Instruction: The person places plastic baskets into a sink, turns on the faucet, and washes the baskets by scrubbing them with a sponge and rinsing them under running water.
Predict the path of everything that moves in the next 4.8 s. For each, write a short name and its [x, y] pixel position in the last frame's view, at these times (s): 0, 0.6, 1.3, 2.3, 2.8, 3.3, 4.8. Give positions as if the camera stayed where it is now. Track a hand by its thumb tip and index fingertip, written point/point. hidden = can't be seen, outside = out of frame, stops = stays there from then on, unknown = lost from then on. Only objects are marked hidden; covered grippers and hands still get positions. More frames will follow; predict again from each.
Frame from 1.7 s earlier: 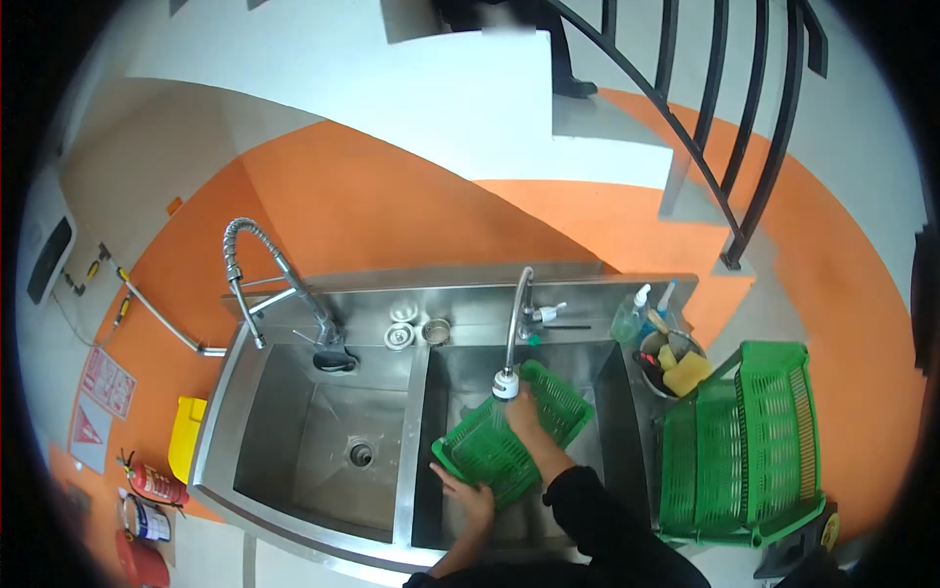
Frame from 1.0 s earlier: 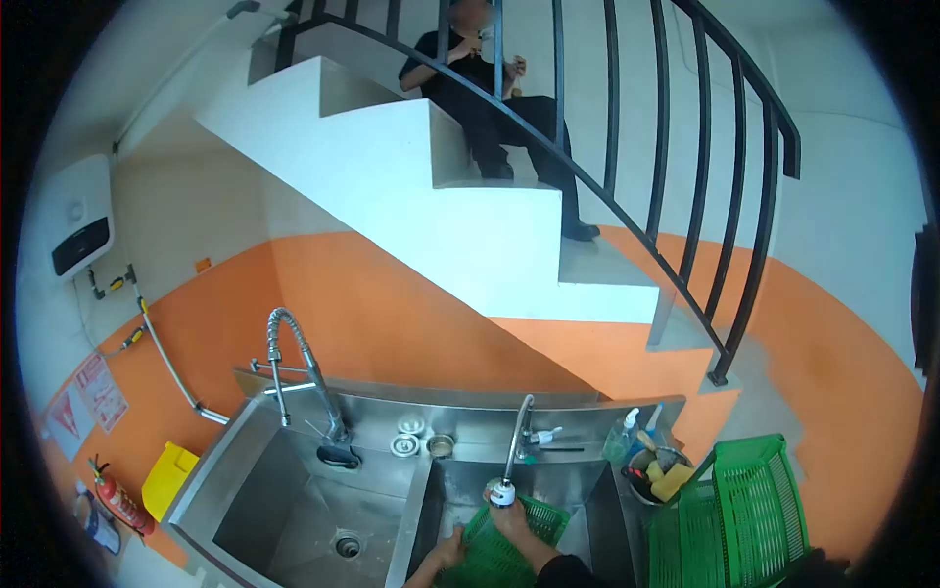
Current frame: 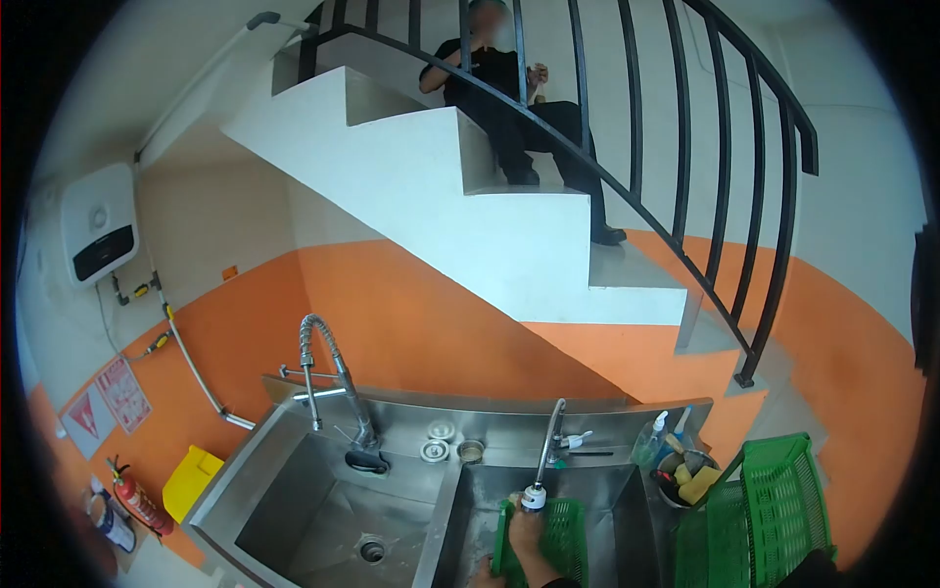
green tiered plastic basket rack: [543, 544] [550, 554] [550, 560] [560, 559] [558, 558] [556, 554] [549, 550]
small yellow-green sponge: [514, 500] [515, 502] hidden [515, 504] hidden hidden [561, 532]
left hand: [500, 570]/[484, 550] [490, 528]/[487, 504] [493, 537]/[487, 524] [493, 570]/[476, 569] [503, 536]/[503, 518] [492, 547]/[487, 543] [487, 559]/[486, 550]
right hand: [518, 508]/[520, 501] [520, 514]/[520, 504] [527, 506]/[531, 497] [515, 517]/[514, 502] [508, 520]/[504, 505] [494, 537]/[483, 524] [550, 543]/[554, 539]

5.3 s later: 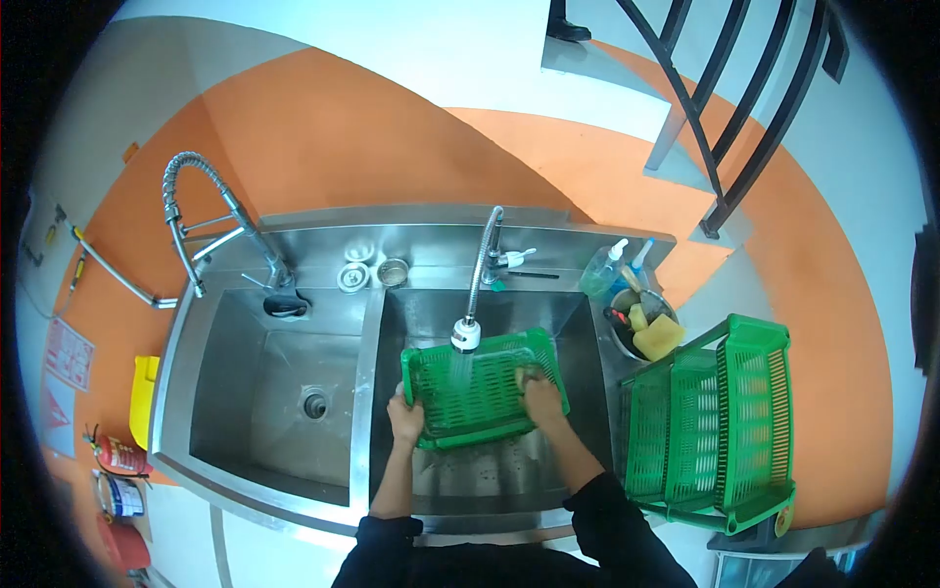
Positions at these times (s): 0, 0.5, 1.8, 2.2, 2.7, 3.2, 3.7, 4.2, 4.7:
green tiered plastic basket rack: [483, 388] [477, 386] [476, 362] [476, 359] [474, 364] [472, 364] [474, 371] [457, 364] [459, 358]
small yellow-green sponge: [523, 378] [550, 343] hidden [426, 434] [518, 398] [437, 417] [513, 448] [489, 447] hidden
left hand: [414, 397]/[414, 385] [408, 394]/[407, 377] [406, 362]/[388, 333] [406, 363]/[390, 332] [405, 365]/[388, 333] [404, 370]/[383, 334] [407, 336]/[404, 310] [464, 447]/[460, 432] [472, 440]/[463, 426]
right hand: [524, 394]/[524, 381] [543, 350]/[549, 341] [479, 410]/[478, 403] [428, 430]/[429, 428] [513, 403]/[515, 397] [448, 423]/[447, 422] [522, 453]/[516, 445] [496, 435]/[487, 429] [506, 416]/[507, 409]

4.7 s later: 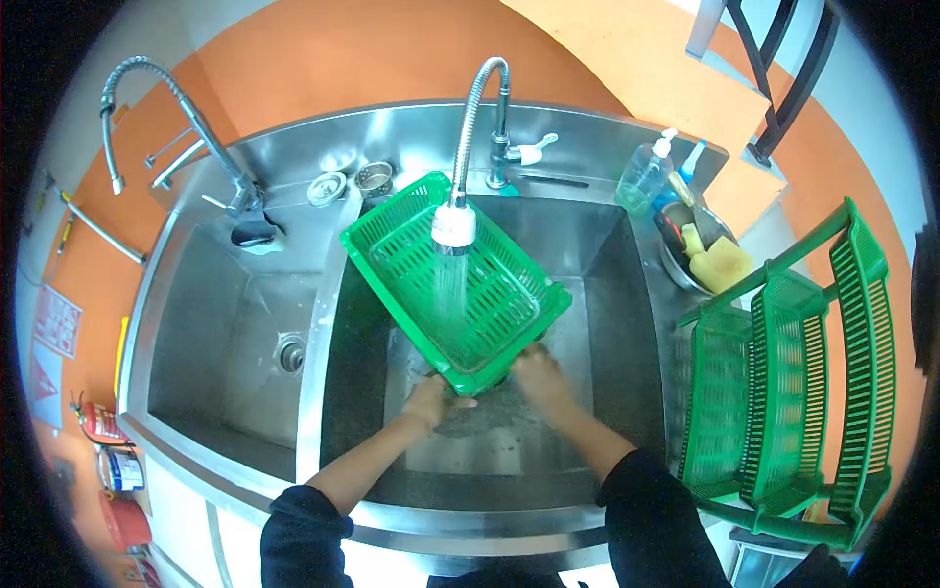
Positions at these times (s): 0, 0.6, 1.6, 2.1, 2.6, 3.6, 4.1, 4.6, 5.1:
green tiered plastic basket rack: [455, 285] [455, 284] [428, 290] [421, 288] [425, 292] [435, 290] stops
small yellow-green sponge: hidden hidden hidden hidden [458, 414] [523, 278] hidden hidden hidden
left hand: [470, 400]/[460, 380] [472, 398]/[460, 377] [459, 422]/[452, 393] [451, 407]/[441, 386] [445, 412]/[450, 383] [459, 398]/[451, 389] [455, 403]/[446, 391] [454, 409]/[448, 381] [453, 412]/[446, 385]
right hand: [520, 367]/[521, 359] [534, 356]/[536, 347] [470, 412]/[465, 404] [488, 321]/[488, 314] [462, 395]/[451, 398] [528, 288]/[521, 274] [508, 319]/[495, 307] [512, 302]/[513, 288] [522, 300]/[526, 299]

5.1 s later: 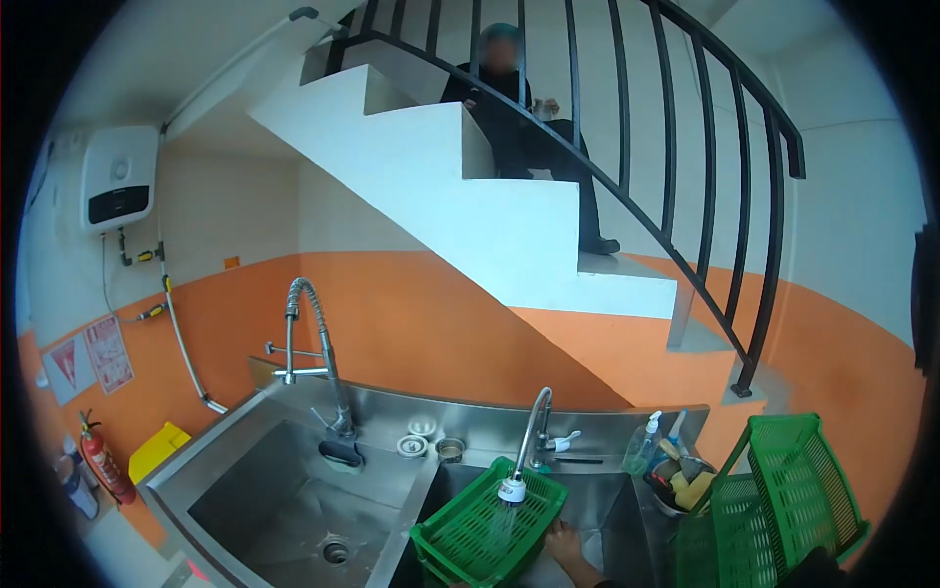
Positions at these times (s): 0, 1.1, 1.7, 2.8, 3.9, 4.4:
green tiered plastic basket rack: [489, 526] [493, 530] [493, 514] [502, 518] [516, 532] [515, 539]
small yellow-green sponge: hidden hidden outside [568, 541] hidden hidden
left hand: outside/[486, 586] outside [439, 529]/[431, 536] [541, 582]/[522, 574] [455, 571]/[450, 560] [460, 574]/[449, 547]
right hand: [548, 540]/[551, 540] [547, 552]/[546, 550] outside [571, 552]/[566, 542] [520, 557]/[527, 542] [517, 546]/[522, 533]

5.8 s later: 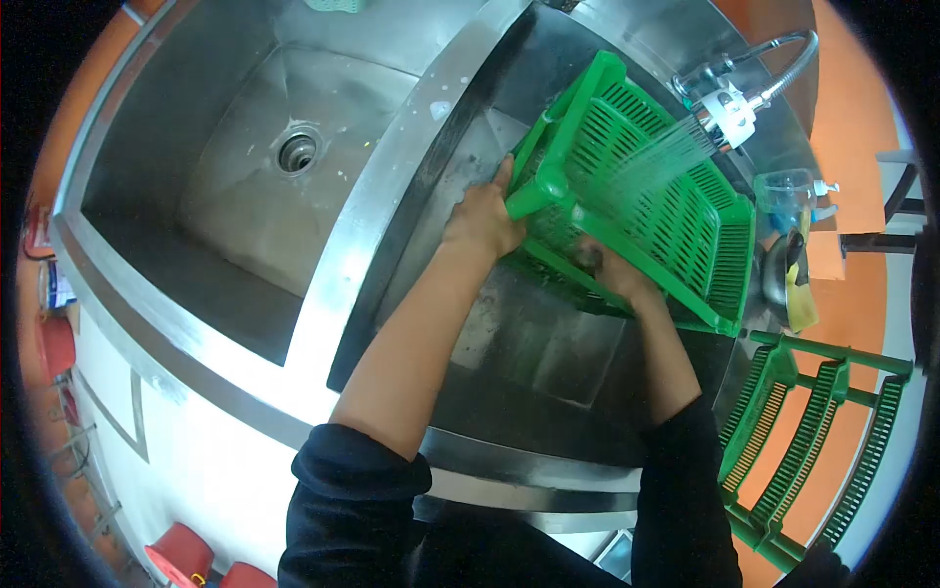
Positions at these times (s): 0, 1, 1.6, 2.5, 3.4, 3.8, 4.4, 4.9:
green tiered plastic basket rack: [639, 198] [640, 194] [608, 203] [605, 198] [621, 199] [625, 173] stops
left hand: [514, 224]/[504, 161] [506, 221]/[504, 160] [497, 230]/[490, 166] [497, 228]/[488, 169] [497, 224]/[492, 151] [501, 219]/[493, 149] [504, 204]/[505, 141] [503, 204]/[510, 145]
right hand: [589, 251]/[589, 227] [557, 239]/[560, 208] [560, 268]/[567, 253] [517, 237]/[523, 222] [549, 243]/[559, 228] [512, 207]/[522, 194] [485, 242]/[490, 223] [517, 277]/[514, 250]

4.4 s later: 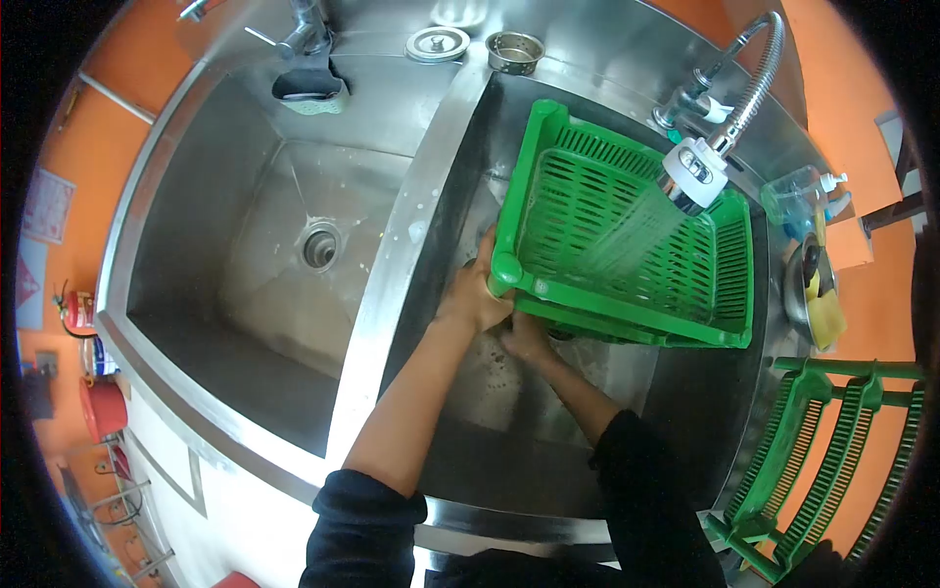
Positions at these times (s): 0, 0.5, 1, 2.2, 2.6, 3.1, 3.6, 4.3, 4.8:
green tiered plastic basket rack: [624, 232] [624, 234] [622, 235] [596, 224] [588, 237] [590, 238] [607, 242] [536, 232] [528, 234]
left hand: [504, 290]/[494, 227] [504, 288]/[501, 229] [498, 289]/[500, 257] [511, 258]/[479, 248] [597, 370]/[575, 349] [596, 370]/[580, 346] [556, 367]/[549, 338] [523, 370]/[508, 352] [491, 338]/[508, 343]
right hand: [501, 317]/[504, 298] [538, 342]/[532, 318] [491, 311]/[493, 295] [611, 378]/[597, 350] [558, 375]/[553, 355] [564, 372]/[560, 349] [593, 393]/[588, 372] [523, 368]/[509, 348] [562, 358]/[554, 344]

